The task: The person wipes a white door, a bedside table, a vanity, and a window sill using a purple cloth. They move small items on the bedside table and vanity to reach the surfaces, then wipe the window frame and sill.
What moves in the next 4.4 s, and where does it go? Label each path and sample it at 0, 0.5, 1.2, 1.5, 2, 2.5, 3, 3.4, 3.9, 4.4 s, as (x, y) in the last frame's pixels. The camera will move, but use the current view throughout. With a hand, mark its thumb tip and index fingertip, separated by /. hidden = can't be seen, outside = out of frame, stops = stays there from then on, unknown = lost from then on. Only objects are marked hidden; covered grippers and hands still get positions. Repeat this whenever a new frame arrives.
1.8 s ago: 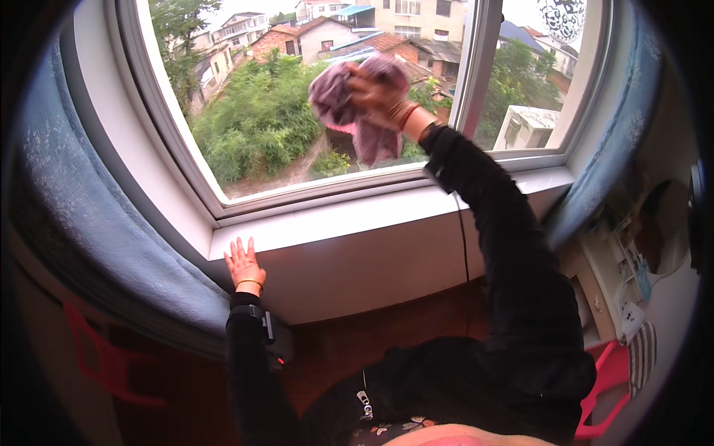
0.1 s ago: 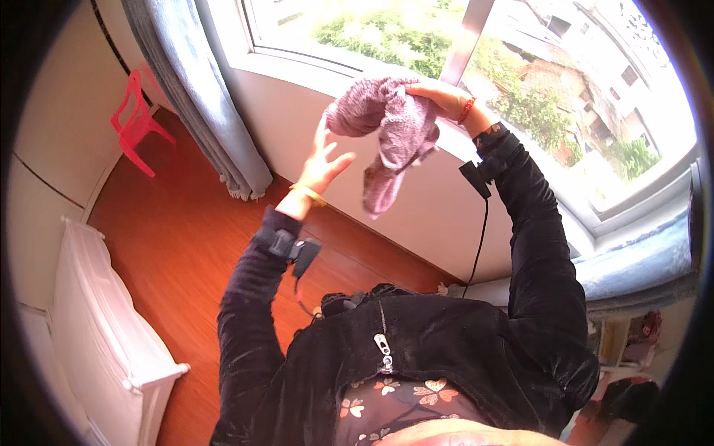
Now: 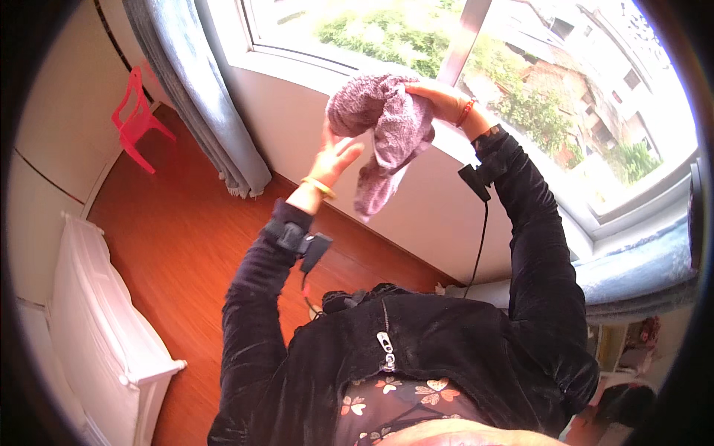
purple cloth: (382, 123) (390, 134) (381, 48) (423, 79) (372, 62) (425, 127) hidden hidden (501, 91) hidden
left hand: (357, 146)/(335, 119) (367, 114)/(372, 112) (307, 154)/(299, 146) (279, 167)/(276, 161) (286, 177)/(284, 172) (342, 164)/(338, 153) (427, 154)/(432, 124) (415, 170)/(425, 135) stops
right hand: (407, 85)/(394, 90) (385, 137)/(382, 113) (369, 63)/(363, 60) (423, 94)/(410, 81) (353, 70)/(347, 62) (435, 109)/(427, 94) unknown

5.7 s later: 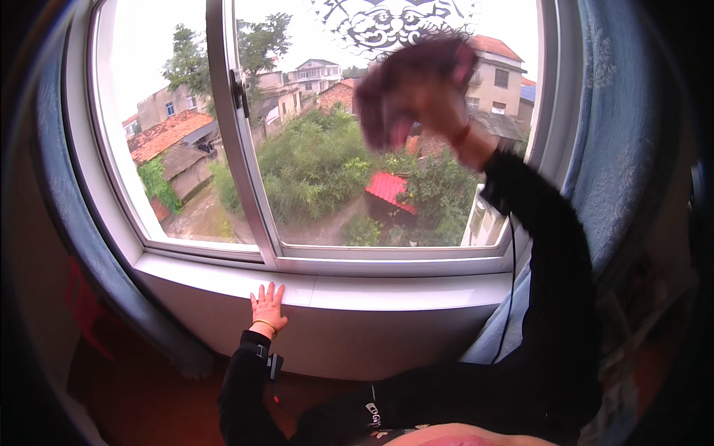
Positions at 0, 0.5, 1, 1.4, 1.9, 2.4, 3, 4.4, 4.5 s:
purple cloth: (407, 87) (465, 131) (476, 205) (479, 248) (389, 259) (441, 225) (368, 247) (470, 268) (491, 264)
sliding window sash with round decal: (385, 128) (385, 128) (385, 128) (385, 128) (385, 128) (385, 128) (367, 197) (413, 184) (413, 171)
left hand: (285, 319)/(280, 286) (283, 319)/(279, 284) (274, 316)/(276, 283) (279, 315)/(279, 280) (282, 318)/(281, 281) (298, 318)/(288, 282) (301, 316)/(296, 283) (281, 250)/(252, 236) (267, 245)/(236, 238)
right hand: (403, 98)/(402, 82) (473, 117)/(470, 100) (518, 66)/(519, 51) (479, 259)/(480, 241) (379, 270)/(373, 266) (417, 235)/(429, 211) (378, 252)/(379, 232) (488, 245)/(494, 217) (507, 242)/(518, 214)

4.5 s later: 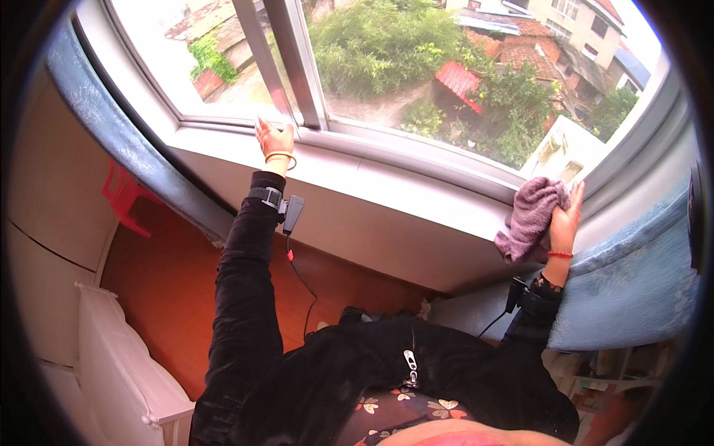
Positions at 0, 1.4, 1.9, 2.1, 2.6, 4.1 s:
purple cloth: (532, 219) (250, 205) (252, 182) (305, 102) (268, 102) (164, 189)
sliding window sash with round decal: (474, 72) (297, 85) (297, 85) (297, 85) (297, 85) hidden
left hand: (290, 123)/(258, 114) (203, 213)/(212, 205) (247, 205)/(233, 186) (240, 199)/(232, 178) (219, 212)/(216, 202) (113, 260)/(115, 259)
right hand: (559, 203)/(582, 180) (253, 196)/(250, 176) (255, 163)/(247, 167) (299, 119)/(301, 112) (256, 119)/(245, 98) (156, 187)/(159, 181)

